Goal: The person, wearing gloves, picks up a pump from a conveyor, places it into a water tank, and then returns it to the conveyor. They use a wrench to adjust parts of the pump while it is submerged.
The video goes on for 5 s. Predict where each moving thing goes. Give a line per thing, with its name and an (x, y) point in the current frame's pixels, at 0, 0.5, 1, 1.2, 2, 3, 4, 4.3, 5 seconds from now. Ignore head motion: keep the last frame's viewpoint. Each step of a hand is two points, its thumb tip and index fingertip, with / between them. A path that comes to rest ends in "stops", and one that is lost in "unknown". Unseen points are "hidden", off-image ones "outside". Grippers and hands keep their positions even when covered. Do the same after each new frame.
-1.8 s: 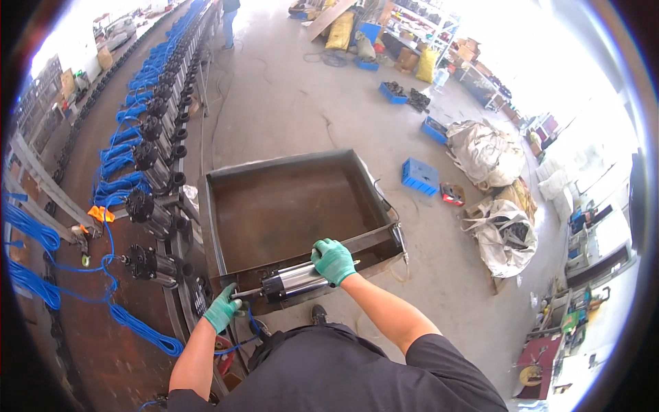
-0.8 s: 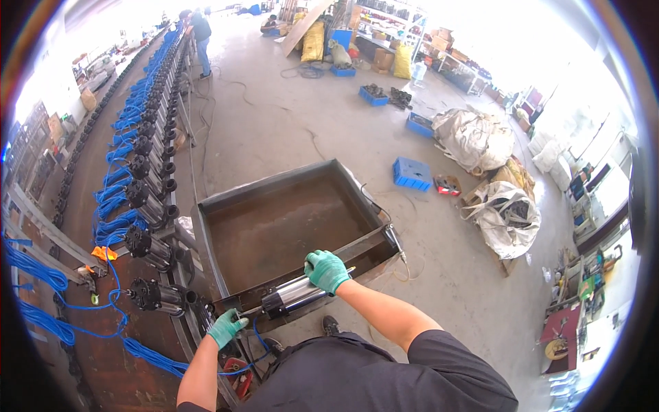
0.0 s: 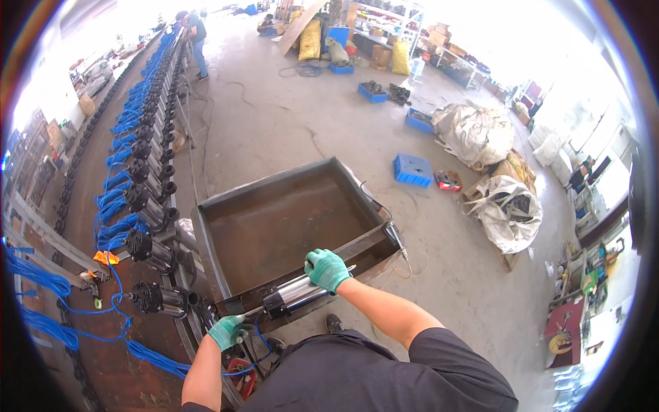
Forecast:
metal air inflator nozzle with hose: (397, 239) (397, 239) (397, 239) (397, 239) (389, 239) (227, 339) (239, 339) (240, 339) (322, 294)
left hand: (242, 315)/(247, 319) (248, 323)/(243, 327) (239, 307)/(243, 317) (239, 310)/(240, 313) (226, 330)/(225, 327) (201, 312)/(214, 320) (229, 306)/(238, 315) (230, 307)/(239, 316) (293, 273)/(301, 270)
right hand: (308, 262)/(311, 261) (306, 263)/(309, 262) (305, 264)/(309, 263) (305, 263)/(307, 263) (388, 251)/(388, 255) (316, 271)/(315, 264) (317, 262)/(314, 260) (316, 262)/(314, 260) (338, 315)/(331, 299)

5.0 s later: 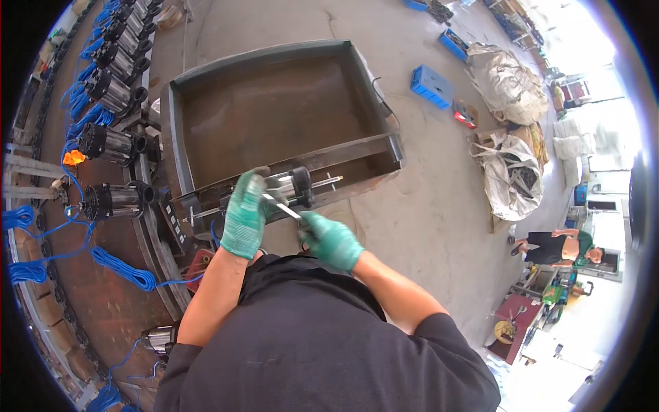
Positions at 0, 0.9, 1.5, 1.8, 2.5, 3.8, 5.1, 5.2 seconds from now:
steel and black pump with blue cable: (276, 191) (276, 191) (285, 179) (294, 132) (272, 135) (266, 136) stops
metal T-handle rod: (202, 214) (202, 214) (205, 201) (219, 143) (223, 150) stops
metal air inflator nozzle with hose: (288, 210) (399, 148) stops
left hand: (257, 176)/(270, 172) (221, 243)/(220, 241) (158, 270)/(155, 283) (203, 196)/(199, 202) (216, 162)/(214, 175) (208, 166)/(203, 179) stops
right hand: (306, 234)/(302, 212) (385, 162)/(390, 151) (321, 147)/(317, 146) (327, 110)/(328, 111) (297, 123)/(295, 112) (360, 119)/(366, 127) unknown

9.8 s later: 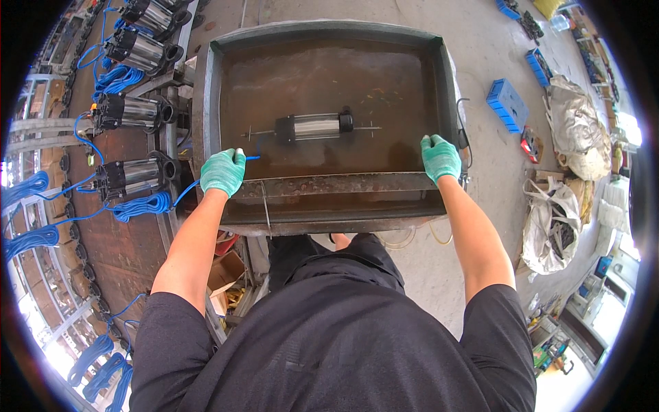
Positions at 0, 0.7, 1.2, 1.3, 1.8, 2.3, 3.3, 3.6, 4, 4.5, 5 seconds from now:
metal T-handle rod with brass valve tip: (368, 129) (368, 129) (368, 129) (368, 129) (362, 130) (350, 151) stops
left hand: (240, 149)/(234, 160) (239, 149)/(233, 157) (265, 140)/(263, 136) (287, 130)/(285, 126) (337, 114)/(334, 116) (316, 129)/(312, 130) (312, 127)/(311, 130) (307, 125)/(306, 129) stops

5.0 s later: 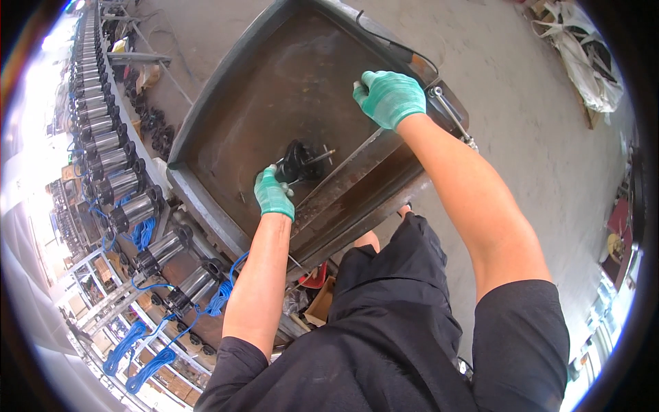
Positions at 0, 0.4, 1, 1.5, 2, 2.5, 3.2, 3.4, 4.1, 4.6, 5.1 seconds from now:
steel and black pump with blue cable: (295, 165) (263, 185) (264, 269) (303, 257) (311, 243) (317, 229) stops
metal T-handle rod: hidden hidden (232, 295) (264, 294) (275, 277) (281, 261) (282, 261) (275, 274) (278, 268) (276, 269) (256, 278)
metal T-handle rod with brass valve tip: (324, 156) (290, 182) (320, 217) (367, 193) (373, 190) (380, 187) (380, 187) (380, 187) (380, 187) (380, 187) hidden
left hand: (271, 164)/(274, 166) (232, 200)/(228, 211) (293, 257)/(283, 269) (350, 235)/(337, 234) (282, 274)/(271, 263) (273, 244)/(286, 247) (270, 248)/(280, 243) (271, 264)/(270, 253) (275, 258)/(277, 252) (272, 259)/(271, 252) (253, 269)/(260, 269)
right hand: (362, 84)/(374, 88) (358, 93)/(368, 90) (332, 207)/(324, 199) (372, 186)/(366, 184) (320, 219)/(315, 211) (326, 202)/(320, 198) stops

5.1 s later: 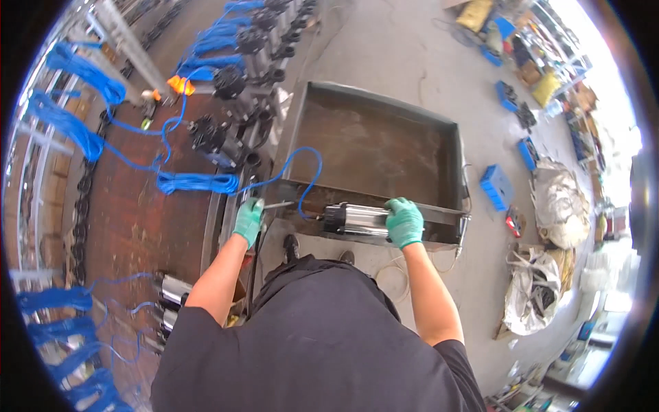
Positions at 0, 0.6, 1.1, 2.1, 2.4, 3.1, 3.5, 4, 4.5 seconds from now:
metal T-handle rod: (275, 206) (283, 220) (317, 258) hidden hidden hidden hidden hidden (269, 194)
metal T-handle rod with brass valve tip: hidden hidden (404, 229) (403, 230) (406, 230) (405, 231) (407, 232) (412, 225) (427, 236)
left hand: (263, 200)/(265, 206) (284, 204)/(284, 198) (332, 239)/(317, 205) (330, 238)/(316, 203) (329, 237)/(315, 203) (330, 238)/(316, 203) (331, 239)/(317, 205) (336, 233)/(320, 200) (311, 175)/(296, 159)
right hand: (392, 211)/(388, 207) (403, 203)/(399, 198) (400, 237)/(403, 229) (401, 225)/(400, 233) (402, 232)/(400, 235) (404, 225)/(402, 231) (407, 235)/(399, 217) (410, 222)/(406, 216) (434, 239)/(433, 234)

